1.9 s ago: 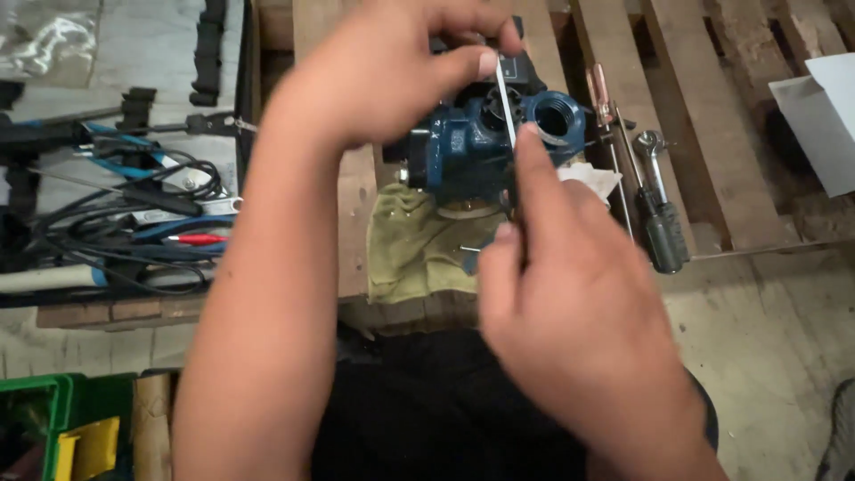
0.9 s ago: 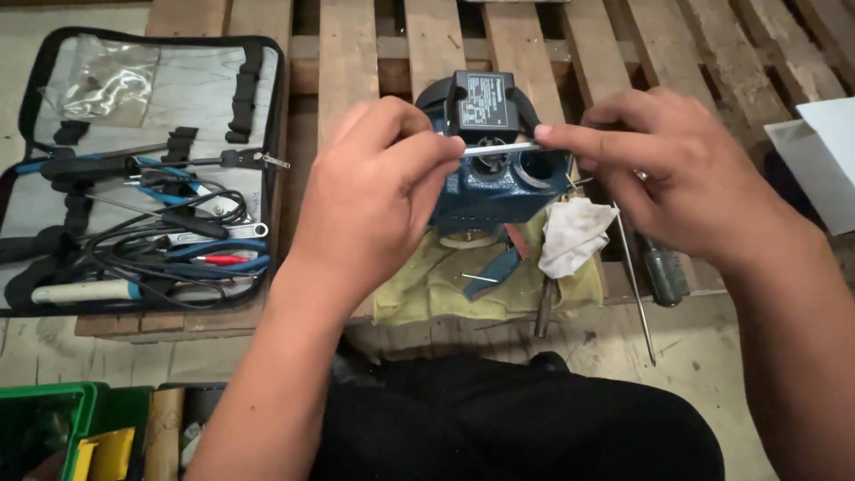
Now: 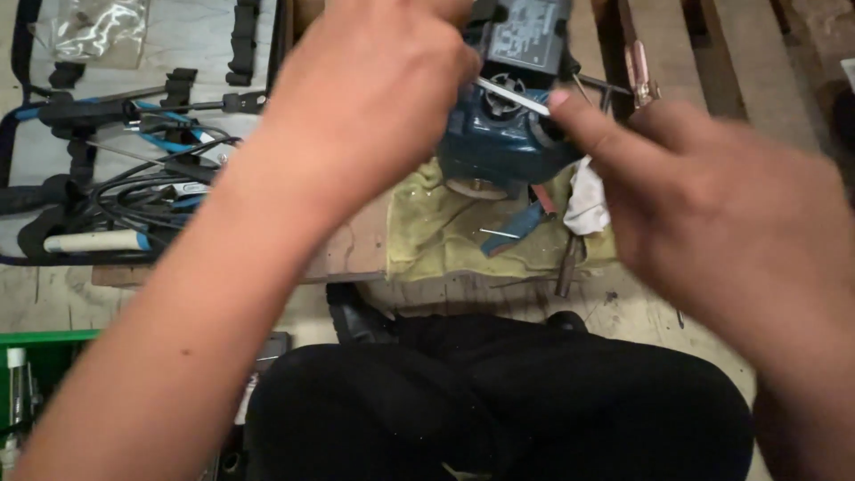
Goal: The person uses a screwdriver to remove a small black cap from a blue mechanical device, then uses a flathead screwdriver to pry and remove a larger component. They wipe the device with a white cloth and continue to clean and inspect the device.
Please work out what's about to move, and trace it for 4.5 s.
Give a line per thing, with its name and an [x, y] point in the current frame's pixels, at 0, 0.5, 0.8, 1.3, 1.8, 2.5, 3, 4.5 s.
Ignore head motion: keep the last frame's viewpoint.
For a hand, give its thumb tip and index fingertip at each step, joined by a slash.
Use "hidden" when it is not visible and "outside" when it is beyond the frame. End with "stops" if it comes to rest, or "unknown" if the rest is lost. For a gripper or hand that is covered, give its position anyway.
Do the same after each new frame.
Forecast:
flathead screwdriver with black and yellow handle: [568, 120] [549, 102] [544, 114] [564, 105] [548, 116] [586, 84] [583, 95] [577, 91]
blue water pump: [505, 107] [505, 107] [463, 84] [467, 86] [465, 96] [466, 98] [465, 96] [457, 87]
left hand: [440, 71]/[451, 81] [482, 139]/[443, 4] [473, 146]/[401, 49] [508, 137]/[405, 78] [523, 144]/[415, 88] [518, 165]/[506, 151] [516, 167]/[489, 128] [497, 166]/[479, 121]
right hand: [610, 158]/[551, 95] [594, 151]/[544, 91] [569, 182]/[536, 98] [600, 176]/[564, 84] [528, 201]/[570, 97] [667, 108]/[569, 93] [658, 118]/[573, 93] [647, 119]/[564, 91]

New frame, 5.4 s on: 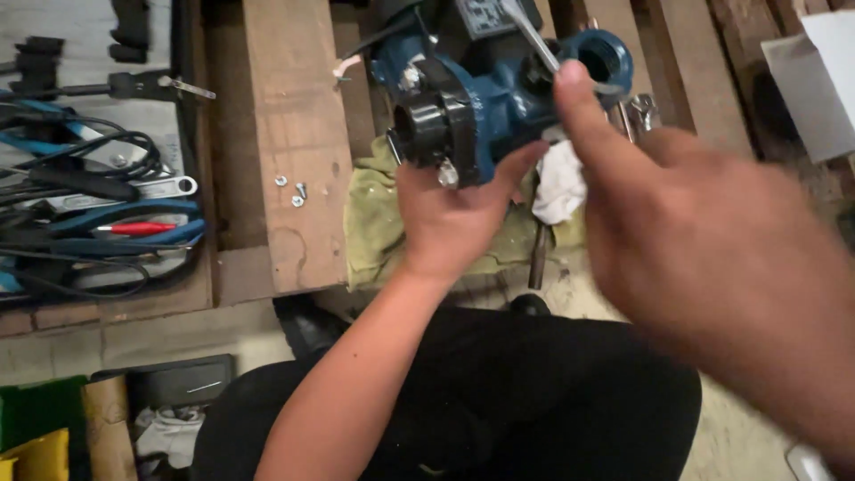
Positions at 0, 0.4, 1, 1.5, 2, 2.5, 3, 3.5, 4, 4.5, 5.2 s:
flathead screwdriver with black and yellow handle: [572, 91] [780, 92] [586, 85] [590, 100] [600, 145] [663, 72] [565, 82] [570, 91] [745, 79] [592, 53] [570, 64]
blue water pump: [481, 80] [480, 81] [482, 82] [483, 83] [490, 77] [476, 70] [476, 82] [479, 72] [488, 64] [486, 69] [482, 73]
left hand: [537, 149]/[512, 136] [526, 159]/[507, 149] [508, 170]/[483, 120] [529, 157]/[503, 154] [545, 146]/[518, 132] [499, 166]/[484, 135] [498, 156]/[460, 99] [526, 147]/[498, 129] [518, 152]/[481, 119] [501, 154]/[467, 96] [514, 151]/[478, 112]
right hand: [594, 193]/[561, 66] [780, 92]/outside [653, 120]/[579, 78] [644, 166]/[580, 89] [606, 181]/[587, 83] [699, 132]/[660, 13] [619, 125]/[543, 74] [587, 186]/[551, 66] [782, 97]/outside [675, 83]/[565, 51] [648, 88]/[539, 44]

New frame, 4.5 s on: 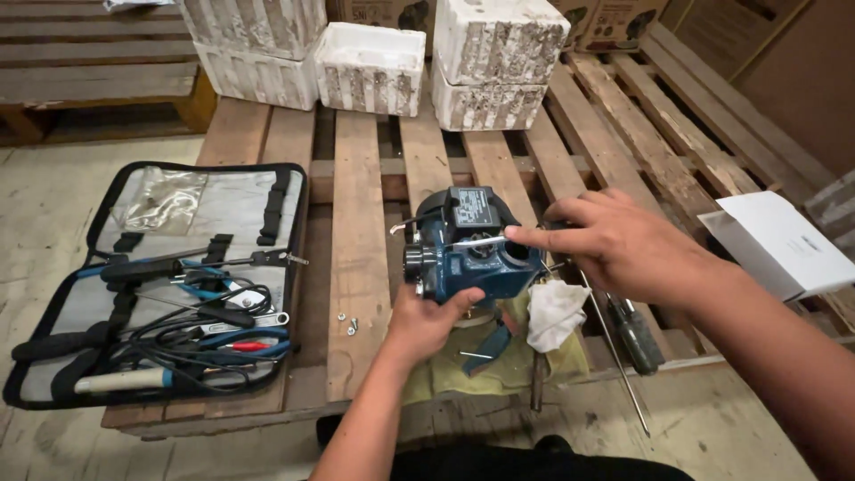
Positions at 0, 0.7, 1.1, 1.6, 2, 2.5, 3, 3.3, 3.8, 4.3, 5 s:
flathead screwdriver with black and yellow handle: [524, 237] [509, 243] [503, 252] [499, 256] [500, 255] [522, 277] [532, 266] [513, 267] [505, 267] [506, 286] [636, 330]
left hand: [477, 291]/[461, 260] [483, 289]/[467, 268] [486, 288]/[462, 262] [489, 286]/[471, 270] [491, 284]/[473, 276] [485, 288]/[467, 269] [487, 286]/[465, 265] [488, 289]/[480, 276] [486, 289]/[473, 278] [484, 292]/[463, 273] [488, 288]/[415, 227]
right hand: [579, 250]/[505, 237] [555, 253]/[490, 234] [559, 287]/[489, 245] [507, 301]/[495, 241] [504, 291]/[493, 236] [523, 287]/[516, 247] [545, 293]/[515, 250] [523, 307]/[505, 255] [520, 297]/[491, 258] [514, 294]/[487, 257] [640, 348]/[631, 305]

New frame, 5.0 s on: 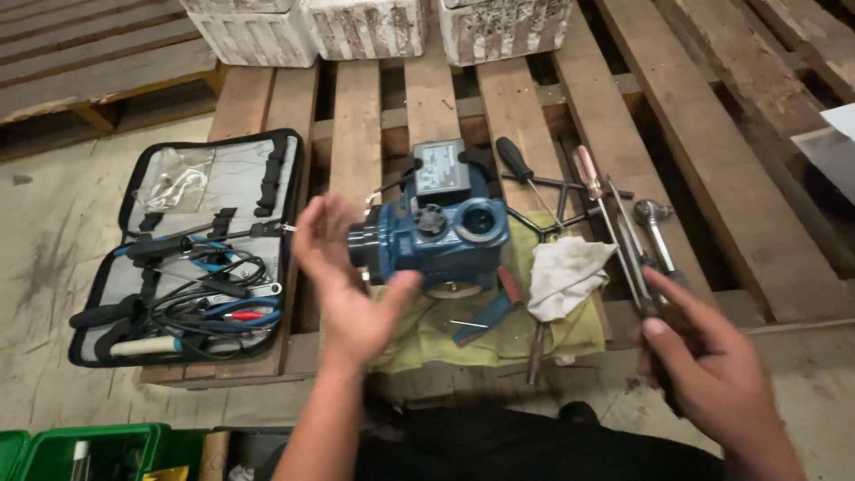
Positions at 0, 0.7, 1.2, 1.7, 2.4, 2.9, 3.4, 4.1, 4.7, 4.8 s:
flathead screwdriver with black and yellow handle: [649, 305] [654, 306] [637, 305] [746, 293] [701, 282] [699, 287] [697, 289] [664, 300] stops
blue water pump: [434, 220] [434, 220] [434, 220] [434, 220] [451, 211] [440, 221] [443, 208] stops
left hand: [413, 272]/[323, 204] outside unknown
right hand: [651, 328]/[648, 273] [654, 315]/[652, 278] [638, 309]/[636, 274] [733, 311]/[754, 255] [710, 299]/[698, 266] [718, 288]/[721, 269] [722, 293]/[723, 270] [450, 281]/[464, 284] [456, 279]/[452, 283] [452, 275]/[459, 289]

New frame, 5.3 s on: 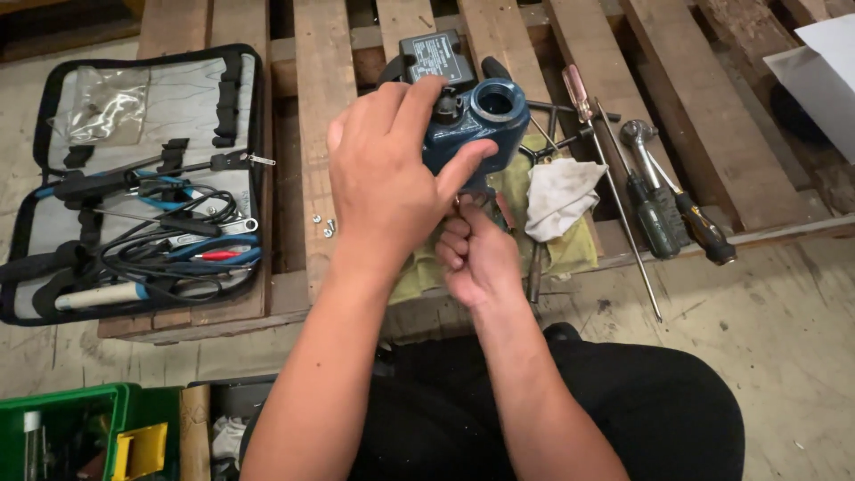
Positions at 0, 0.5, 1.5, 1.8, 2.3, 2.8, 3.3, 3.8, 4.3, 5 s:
blue water pump: [454, 110] [452, 109] [433, 159] [446, 163] [452, 168] [481, 130] [471, 148] [465, 145] stops
white cloth: [561, 198] [561, 198] [561, 198] [561, 198] [561, 198] [561, 198] [561, 198] [561, 198] [580, 215] [452, 190]
left hand: [494, 142]/[441, 89] [493, 144]/[441, 89] [483, 241]/[472, 199] [325, 22]/[339, 6] [449, 66]/[445, 77] [353, 82]/[383, 101] [384, 179]/[376, 177] [386, 173]/[384, 128] [404, 230]/[384, 130] [397, 229]/[378, 133]
right hand: [461, 197]/[466, 211] [461, 197]/[468, 218] [539, 154]/[512, 152] [534, 160]/[505, 174] [537, 178]/[510, 176] outside/[518, 40] [502, 16]/[467, 65] [581, 178]/[610, 170] [591, 198]/[603, 207] [458, 201]/[452, 184]

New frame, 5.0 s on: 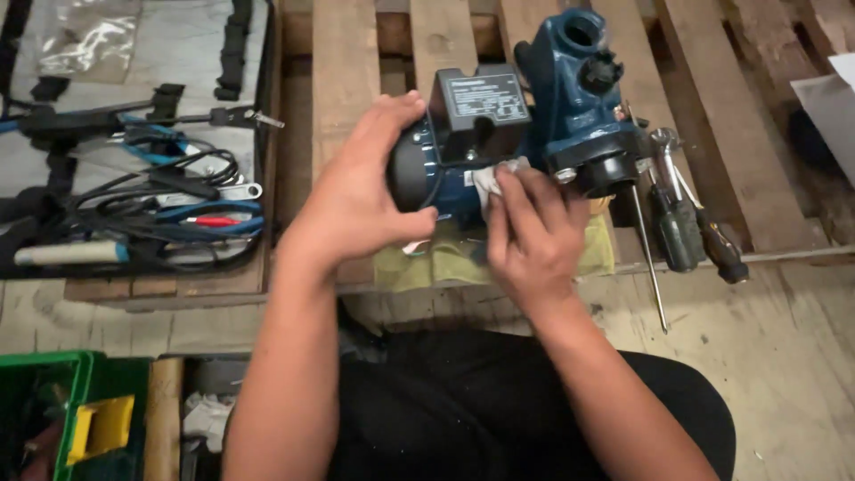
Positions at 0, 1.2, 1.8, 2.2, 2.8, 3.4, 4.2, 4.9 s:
white cloth: [497, 182] [472, 184] [469, 215] [523, 186] [507, 193] [521, 155] [540, 192] [556, 223]
left hand: [431, 216]/[426, 107] [402, 214]/[429, 109] [404, 234]/[418, 137] [395, 242]/[403, 217] [390, 245]/[404, 226] [390, 248]/[404, 214] stops
right hand: [499, 194]/[498, 174] [468, 202]/[466, 173] [475, 239]/[462, 214] [528, 201]/[536, 180] [507, 222]/[526, 155] [499, 216]/[528, 158] [498, 205]/[531, 124] [559, 254]/[559, 240]

